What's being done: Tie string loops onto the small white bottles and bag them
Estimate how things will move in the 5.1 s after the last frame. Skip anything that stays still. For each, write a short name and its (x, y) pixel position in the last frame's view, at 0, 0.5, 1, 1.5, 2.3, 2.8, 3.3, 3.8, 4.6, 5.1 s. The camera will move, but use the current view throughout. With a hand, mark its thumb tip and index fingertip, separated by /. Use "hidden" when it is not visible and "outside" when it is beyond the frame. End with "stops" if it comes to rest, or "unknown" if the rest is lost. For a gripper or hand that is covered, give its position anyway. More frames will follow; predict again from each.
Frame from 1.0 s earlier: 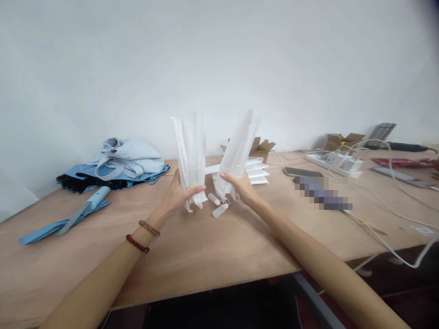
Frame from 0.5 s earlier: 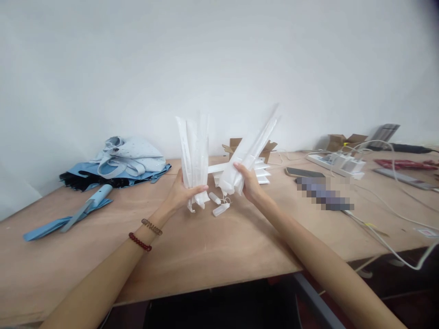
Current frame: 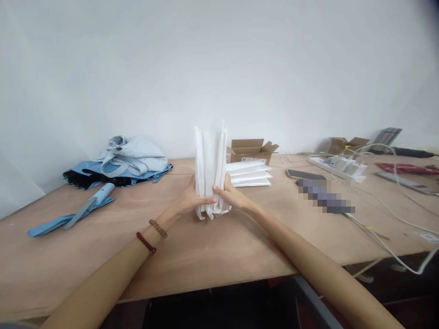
bunch of white padded bags: (211, 170) (204, 168) (208, 155) (208, 155) (211, 157) (210, 168) (208, 157) (204, 153) (201, 156) (202, 152)
right hand: (213, 185)/(217, 164) (210, 211)/(213, 163) (216, 186)/(220, 167) (219, 182)/(222, 170) (224, 173)/(223, 160) (212, 189)/(221, 161) (222, 181)/(225, 162) (226, 179)/(230, 163) stops

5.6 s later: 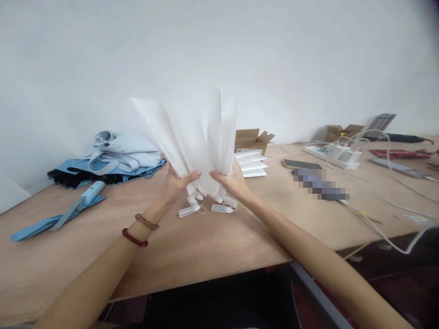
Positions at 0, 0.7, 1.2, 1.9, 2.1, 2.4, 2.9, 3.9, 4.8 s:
bunch of white padded bags: (199, 146) (192, 141) (175, 143) (172, 151) (172, 156) (175, 159) (200, 159) (187, 153) (195, 164)
left hand: (200, 171)/(191, 156) (192, 167)/(184, 155) (181, 161)/(168, 147) (171, 155)/(171, 153) (164, 153)/(167, 153) (166, 155)/(169, 155) (214, 184)/(207, 163) (205, 173)/(205, 164) (203, 173)/(198, 162)
right hand: (211, 172)/(217, 154) (211, 169)/(220, 153) (211, 170)/(221, 154) (211, 171)/(220, 154) (211, 169)/(220, 155) (215, 164)/(212, 162) (207, 167)/(203, 150) (207, 169)/(201, 155) (201, 180)/(203, 167)

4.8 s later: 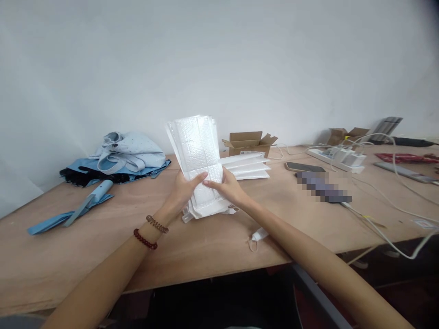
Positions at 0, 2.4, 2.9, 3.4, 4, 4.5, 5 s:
stack of white padded bags: (246, 167) (247, 170) (250, 170) (249, 170) (247, 168) (260, 167) (261, 168)
right hand: (206, 180)/(207, 168) (269, 163)/(261, 165) (275, 165)/(266, 166) (274, 166)/(266, 167) (267, 166)/(262, 166) (279, 154)/(284, 159) (280, 152)/(276, 165)

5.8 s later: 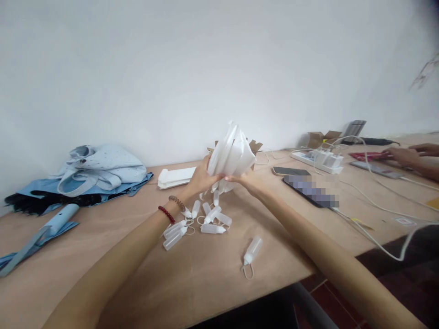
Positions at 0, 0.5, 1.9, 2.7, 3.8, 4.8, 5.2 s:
stack of white padded bags: (230, 155) (218, 140) (238, 144) (196, 163) (191, 168) (181, 159) (179, 161)
small white bottle with string loop: (252, 250) (252, 250) (226, 217) (221, 218) stops
left hand: (223, 174)/(218, 156) (219, 175)/(214, 144) (221, 226)/(226, 226) (202, 200)/(192, 173) (197, 205)/(192, 187) (180, 186)/(179, 175) (194, 196)/(193, 173)
right hand: (225, 178)/(229, 154) (207, 162)/(216, 143) (235, 149)/(239, 141) (195, 172)/(204, 152) (201, 219)/(188, 192) (194, 180)/(198, 160) (188, 182)/(191, 159)

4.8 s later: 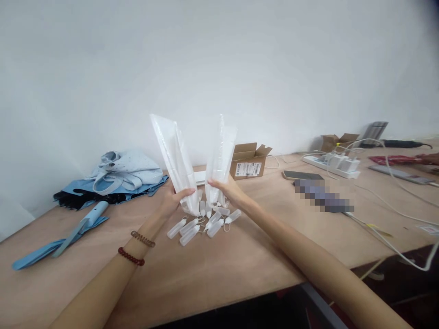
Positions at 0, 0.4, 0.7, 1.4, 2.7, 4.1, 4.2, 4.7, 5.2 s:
stack of white padded bags: (195, 163) (195, 164) (193, 158) (191, 166) (185, 165) (176, 168) stops
left hand: (195, 186)/(193, 177) (208, 195)/(206, 175) (202, 188)/(197, 173) (205, 201)/(206, 183) unknown
right hand: (207, 181)/(210, 163) (202, 183)/(205, 162) (200, 186)/(205, 160) (203, 192)/(201, 177) (208, 180)/(211, 165) (229, 167)/(219, 170) (224, 171)/(218, 172) (214, 180)/(218, 165) (220, 173)/(224, 160)

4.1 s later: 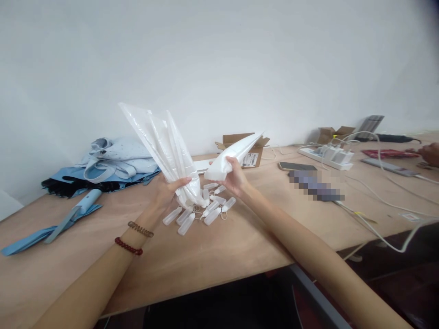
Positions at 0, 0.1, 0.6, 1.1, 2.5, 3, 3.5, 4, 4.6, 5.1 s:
stack of white padded bags: (171, 155) (172, 155) (173, 155) (173, 156) (187, 156) (186, 153) (168, 153) (152, 152) (154, 148) (165, 141)
left hand: (191, 179)/(186, 169) (192, 179)/(187, 170) (191, 179)/(187, 170) (192, 179)/(187, 170) (198, 182)/(191, 167) (195, 179)/(188, 167) (182, 170)/(176, 164) (170, 164)/(167, 160) (175, 166)/(171, 159) (184, 164)/(178, 157)
right hand: (225, 156)/(216, 159) (221, 160)/(214, 161) (210, 169)/(215, 154) (217, 162)/(221, 149) (194, 194)/(198, 162) (205, 177)/(208, 160) (214, 168)/(224, 150) (218, 164)/(228, 148) stops

